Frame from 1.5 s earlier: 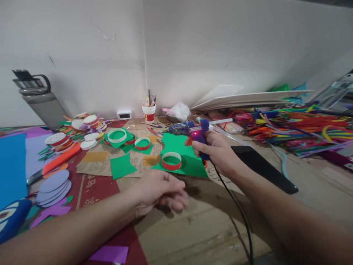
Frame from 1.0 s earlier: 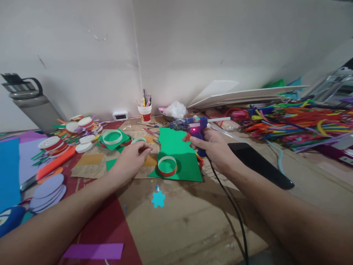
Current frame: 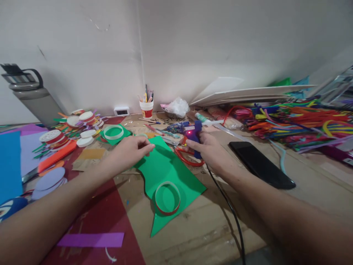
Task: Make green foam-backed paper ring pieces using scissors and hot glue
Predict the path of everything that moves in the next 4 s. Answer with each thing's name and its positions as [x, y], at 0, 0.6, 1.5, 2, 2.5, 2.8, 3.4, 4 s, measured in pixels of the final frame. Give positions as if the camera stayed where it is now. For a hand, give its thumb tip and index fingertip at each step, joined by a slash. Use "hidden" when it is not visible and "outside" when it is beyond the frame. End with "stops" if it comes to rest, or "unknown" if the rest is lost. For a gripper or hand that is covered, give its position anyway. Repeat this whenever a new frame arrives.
blue hot glue gun: [190, 132] [188, 135] [187, 135] [184, 136] [175, 140] [195, 128] [189, 132] [189, 133]
large green foam sheet: [167, 179] [165, 178] [165, 178] [165, 178] [158, 172] [156, 174] [153, 157] [148, 156]
red and white paper ring: [167, 198] [168, 199] [168, 199] [167, 198] [154, 190] [151, 192] [156, 174] [154, 174]
large white-rimmed ring on green foam: [114, 132] [114, 132] [114, 132] [115, 141] [110, 141] [108, 139] stops
left hand: [154, 146]/[149, 153] [137, 135]/[139, 131] [138, 126]/[132, 127] [147, 150]/[146, 145] [142, 143]/[143, 143] [148, 175]/[152, 162] [147, 173]/[160, 158] [150, 189]/[158, 162]
right hand: [184, 140]/[184, 136] [182, 143]/[181, 138] [182, 145]/[183, 139] [179, 147]/[180, 143] [170, 151]/[172, 149] [186, 139]/[187, 137] [182, 142]/[184, 138] [181, 145]/[182, 137]

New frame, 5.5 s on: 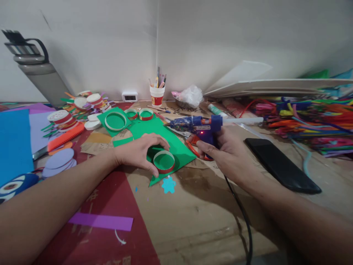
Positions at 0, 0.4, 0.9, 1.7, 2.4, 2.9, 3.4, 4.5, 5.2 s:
blue hot glue gun: [203, 125] [203, 125] [193, 145] [188, 153] stops
right hand: [195, 140]/[195, 130] [196, 141]/[194, 129] [195, 155]/[199, 157] [199, 166]/[187, 162] [193, 165]/[183, 166] [194, 166]/[188, 168] [195, 167]/[196, 176] [194, 167]/[187, 166] [194, 166]/[194, 167]

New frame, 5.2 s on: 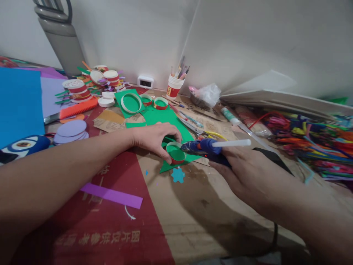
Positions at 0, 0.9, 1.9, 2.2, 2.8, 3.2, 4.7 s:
blue hot glue gun: [204, 147] [199, 143] [196, 143] [197, 143] [196, 144] [195, 144] [203, 146]
right hand: [210, 159]/[208, 161] [210, 154]/[206, 151] [203, 153]/[202, 157] [203, 155]/[200, 155] [202, 155]/[198, 156] [203, 155]/[196, 156] [209, 157]/[210, 162]

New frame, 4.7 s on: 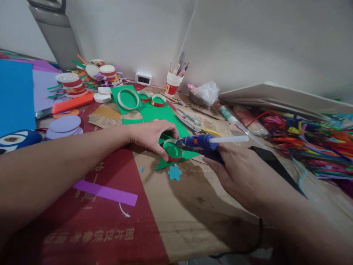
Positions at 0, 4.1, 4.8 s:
blue hot glue gun: [200, 144] [182, 132] [189, 135]
right hand: [206, 155]/[206, 160] [197, 142]/[192, 135] [201, 148]/[198, 144]

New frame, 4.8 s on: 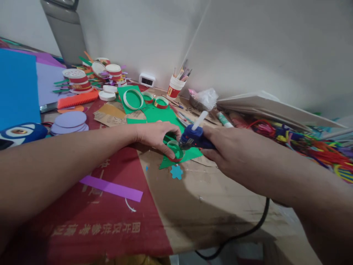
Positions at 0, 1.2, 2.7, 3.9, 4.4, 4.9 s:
blue hot glue gun: [193, 137] [198, 141] [202, 147] [203, 150] [209, 148] [218, 141]
right hand: [204, 149]/[201, 145] [204, 151]/[201, 150] [210, 156]/[199, 151] [211, 159]/[205, 159] [217, 157]/[212, 161] [216, 151]/[220, 157]

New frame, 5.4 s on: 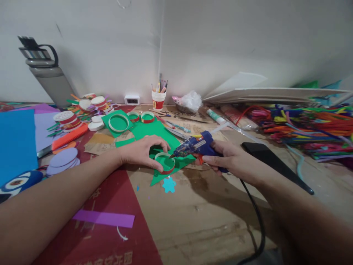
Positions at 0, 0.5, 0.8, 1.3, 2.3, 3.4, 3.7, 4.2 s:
blue hot glue gun: [198, 146] [198, 145] [193, 148] [187, 150] [183, 152] [183, 150] [186, 151] [194, 150]
left hand: [163, 171]/[166, 154] [162, 173]/[167, 152] [160, 174]/[168, 150] [160, 170]/[167, 150] [161, 171]/[167, 151] [160, 170]/[167, 148] [159, 171]/[168, 148] [163, 154]/[167, 146]
right hand: [199, 156]/[199, 154] [197, 157]/[194, 152] [194, 160]/[190, 154] [190, 161]/[187, 155] [187, 163]/[183, 156] [186, 160]/[183, 152] [190, 164]/[190, 163] [196, 161]/[194, 156]

